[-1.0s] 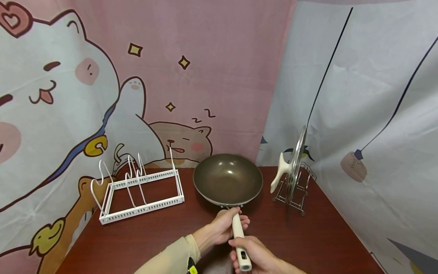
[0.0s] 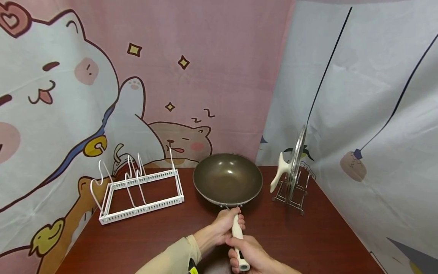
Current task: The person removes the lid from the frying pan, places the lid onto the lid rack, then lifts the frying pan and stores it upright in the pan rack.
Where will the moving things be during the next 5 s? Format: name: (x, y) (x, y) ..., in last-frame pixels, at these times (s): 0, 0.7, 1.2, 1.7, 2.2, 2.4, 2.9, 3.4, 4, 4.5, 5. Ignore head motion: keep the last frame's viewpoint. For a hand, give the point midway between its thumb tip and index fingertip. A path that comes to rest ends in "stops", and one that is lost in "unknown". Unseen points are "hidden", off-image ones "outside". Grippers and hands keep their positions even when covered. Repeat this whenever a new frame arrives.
white frying pan with dark interior: (227, 180) (228, 180) (228, 180) (228, 181) (227, 181) (227, 180) (226, 178) (225, 176) (224, 173) stops

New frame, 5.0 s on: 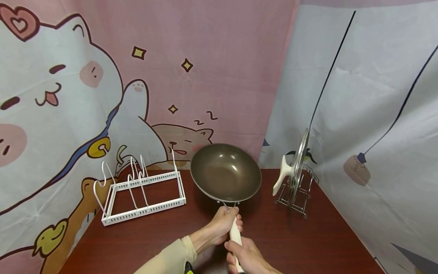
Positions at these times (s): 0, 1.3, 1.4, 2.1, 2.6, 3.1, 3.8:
white frying pan with dark interior: (226, 174) (221, 165) (221, 165) (217, 163) (214, 162) (213, 160) (212, 157)
left hand: (245, 213) (242, 207) (241, 207) (238, 206) (236, 206) (235, 205) (233, 202)
right hand: (231, 250) (230, 247) (230, 247) (227, 246) (226, 246) stops

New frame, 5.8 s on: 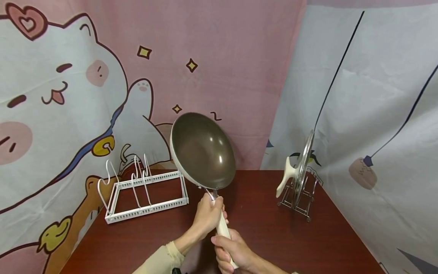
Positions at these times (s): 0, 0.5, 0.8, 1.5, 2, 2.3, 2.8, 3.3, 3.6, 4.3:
white frying pan with dark interior: (203, 151) (199, 149) (196, 148) (190, 146) (187, 141) (184, 139) (179, 139) (175, 138) (172, 137) (164, 135)
left hand: (227, 201) (225, 200) (222, 200) (216, 197) (212, 195) (210, 194) (207, 194) (203, 191) (200, 190) (195, 191)
right hand: (221, 247) (218, 246) (216, 245) (211, 245) (207, 241) (205, 240) (204, 240) (201, 240) (199, 239) (194, 240)

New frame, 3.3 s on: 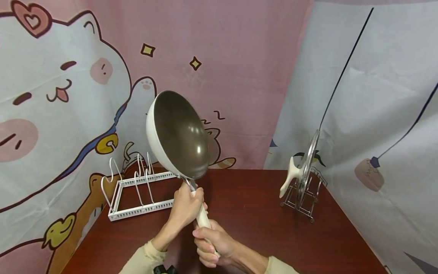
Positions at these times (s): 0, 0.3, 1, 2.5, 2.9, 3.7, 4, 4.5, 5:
white frying pan with dark interior: (178, 136) (175, 135) (167, 133) (151, 134) (149, 135) (149, 136) (150, 137) (152, 140) (153, 142)
left hand: (205, 190) (203, 189) (197, 190) (185, 188) (183, 190) stops
right hand: (204, 239) (202, 239) (197, 239) (186, 240) (183, 239) (183, 235) stops

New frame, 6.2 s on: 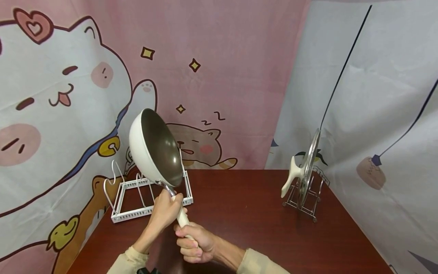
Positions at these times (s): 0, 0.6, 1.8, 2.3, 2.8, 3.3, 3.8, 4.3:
white frying pan with dark interior: (157, 149) (157, 150) (159, 153) (161, 155) (161, 157) (162, 158) (164, 161) (164, 163)
left hand: (184, 196) (185, 197) (186, 200) (187, 202) (188, 205) (188, 206) (189, 207) (189, 209)

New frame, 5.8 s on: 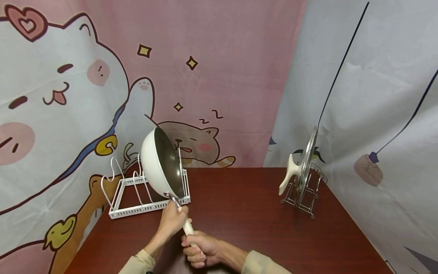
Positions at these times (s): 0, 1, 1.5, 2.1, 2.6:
right hand: (192, 247) (189, 246) (186, 241) (185, 239) (191, 238)

